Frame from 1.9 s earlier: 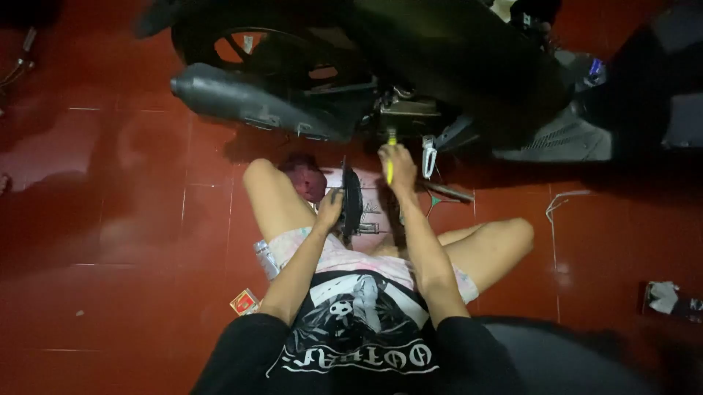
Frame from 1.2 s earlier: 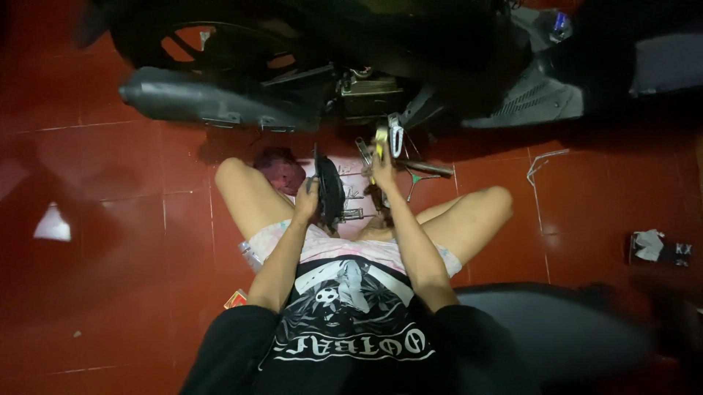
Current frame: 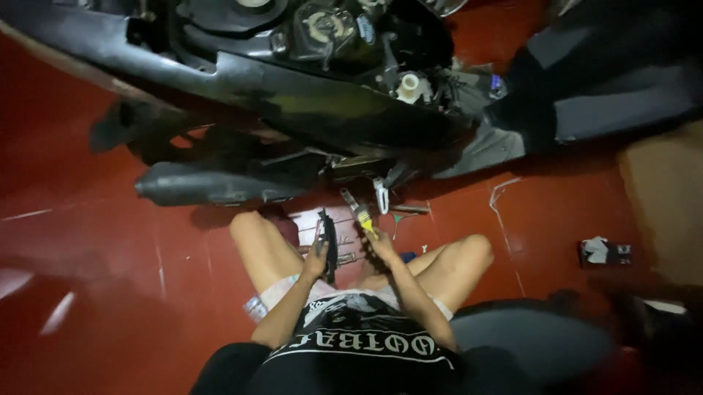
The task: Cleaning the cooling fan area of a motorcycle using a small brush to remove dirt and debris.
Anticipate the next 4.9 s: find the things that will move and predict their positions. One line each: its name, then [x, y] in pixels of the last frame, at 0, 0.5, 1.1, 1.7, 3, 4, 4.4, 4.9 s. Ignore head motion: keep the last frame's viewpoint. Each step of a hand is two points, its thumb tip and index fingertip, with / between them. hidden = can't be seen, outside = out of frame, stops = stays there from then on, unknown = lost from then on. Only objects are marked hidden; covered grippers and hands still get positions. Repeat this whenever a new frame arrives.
small yellow-handled brush: [366, 222] [376, 235] [382, 233] [367, 235] hidden [361, 197] [371, 196] [357, 202]
left hand: [330, 236]/[320, 235] [329, 236]/[318, 237] [327, 238]/[316, 240] [332, 236]/[319, 235] [338, 249]/[329, 250] [339, 248]/[328, 248] [334, 247]/[324, 247] [333, 246]/[325, 250]
right hand: [368, 229]/[367, 231] [376, 246]/[377, 246] [384, 242]/[384, 242] [370, 245]/[370, 241] [381, 191]/[372, 199] [352, 204]/[359, 196] [365, 204]/[374, 194] [344, 238]/[355, 200]

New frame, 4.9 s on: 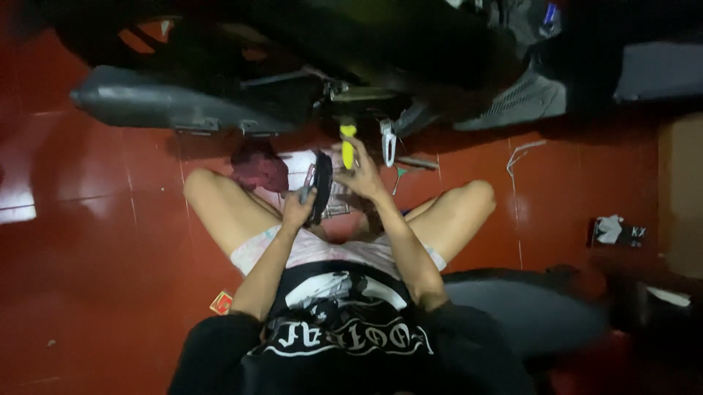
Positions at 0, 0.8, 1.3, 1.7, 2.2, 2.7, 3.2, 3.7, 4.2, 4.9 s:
small yellow-handled brush: [347, 142] [381, 115] [395, 114] [326, 107] [330, 117] [347, 101] [347, 93] [339, 99] [343, 105] [335, 116]
black plastic fan cover with grille: [320, 187] [320, 186] [320, 188] [323, 188] [329, 182] [327, 181] [334, 174] [335, 173] [332, 179] [329, 184]
left hand: [318, 188]/[309, 191] [316, 189]/[306, 190] [319, 191]/[309, 192] [319, 191]/[311, 192] [328, 187]/[324, 192] [329, 190]/[324, 191] [334, 190]/[331, 191] [335, 189]/[332, 191] [335, 193]/[328, 189] [330, 187]/[319, 188]
right hand: [328, 180]/[345, 138] [375, 109]/[374, 100] [391, 103]/[385, 104] [319, 102]/[324, 90] [324, 110]/[327, 104] [339, 92]/[342, 85] [332, 86]/[344, 75] [321, 101]/[335, 111] [337, 96]/[346, 93] [328, 111]/[337, 108]

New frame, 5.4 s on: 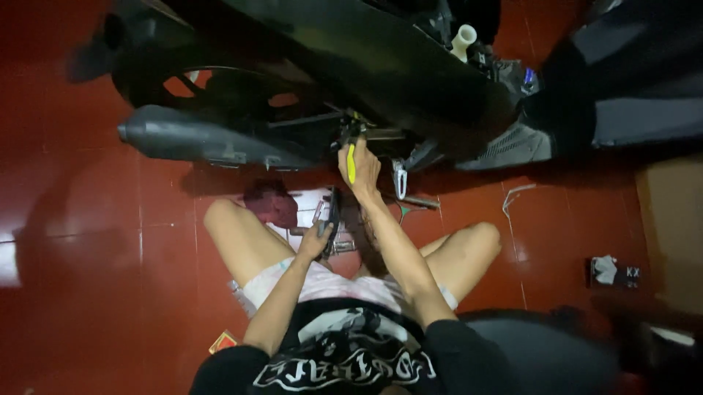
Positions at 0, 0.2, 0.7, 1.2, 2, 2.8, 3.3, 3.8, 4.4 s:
small yellow-handled brush: [351, 154] [347, 148] [342, 152] [340, 140] [342, 162] [351, 171] [394, 172] [379, 178] [377, 181]
black plastic fan cover with grille: [333, 218] [332, 217] [331, 213] [326, 217] [325, 211] [323, 215] stops
right hand: [349, 148]/[356, 146] [342, 144]/[351, 149] [336, 153]/[345, 149] [332, 136]/[342, 143] [335, 157]/[343, 151] [338, 157]/[334, 154] [417, 171]/[391, 178] [361, 182]/[377, 160] [358, 175]/[366, 166]

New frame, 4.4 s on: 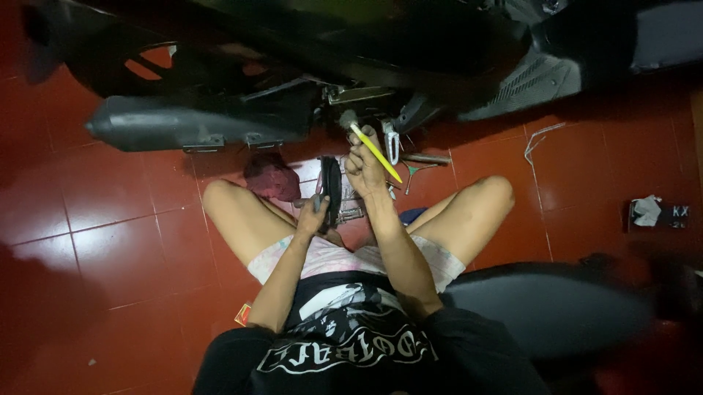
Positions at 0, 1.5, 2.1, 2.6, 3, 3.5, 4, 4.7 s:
small yellow-handled brush: [372, 148] [378, 148] [380, 147] [381, 147] [348, 141] [351, 152] [356, 148] [358, 142]
right hand: [351, 144]/[358, 134] [361, 158]/[375, 131] [364, 162]/[376, 128] [383, 144]/[382, 132] [343, 118]/[349, 118] [333, 142]/[341, 132] [363, 132]/[365, 130] [352, 131]/[355, 127]

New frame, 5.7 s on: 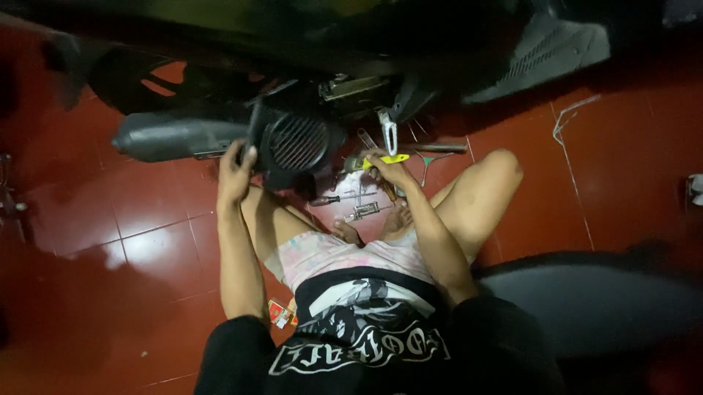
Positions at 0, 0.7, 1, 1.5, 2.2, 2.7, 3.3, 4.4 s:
small yellow-handled brush: [376, 161] [365, 152] [365, 153] [311, 166] [303, 125] [295, 124] [330, 103] [332, 89]
black plastic fan cover with grille: [297, 144] [302, 129] [306, 131] [310, 125] [308, 133] [308, 125] [306, 119] [312, 134]
left hand: [255, 147]/[253, 141] [253, 91]/[256, 96] [259, 93]/[260, 97] [264, 92]/[263, 95] [268, 94]/[264, 93] [266, 90]/[260, 91] [262, 87]/[261, 89] [267, 95]/[265, 97]
right hand: [367, 156]/[366, 154] [350, 141]/[347, 141] [344, 150]/[343, 147] [305, 161]/[308, 154] [296, 136]/[309, 130] [287, 130]/[302, 125] [322, 119]/[339, 113] [309, 97]/[335, 94]

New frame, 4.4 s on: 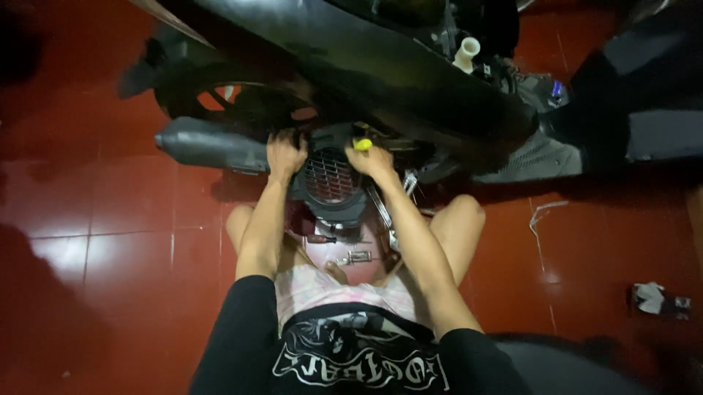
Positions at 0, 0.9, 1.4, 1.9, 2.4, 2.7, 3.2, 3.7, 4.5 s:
small yellow-handled brush: [360, 144] [369, 171] [334, 199] [352, 186] [346, 174] [370, 188] [356, 201] [357, 208] [332, 186]
right hand: [341, 145]/[360, 148] [355, 171]/[362, 178] [337, 199]/[341, 199] [346, 190]/[357, 192] [334, 179]/[346, 179] [359, 195]/[374, 195] [360, 195]/[358, 188] [358, 193]/[353, 190] [334, 182]/[327, 181]

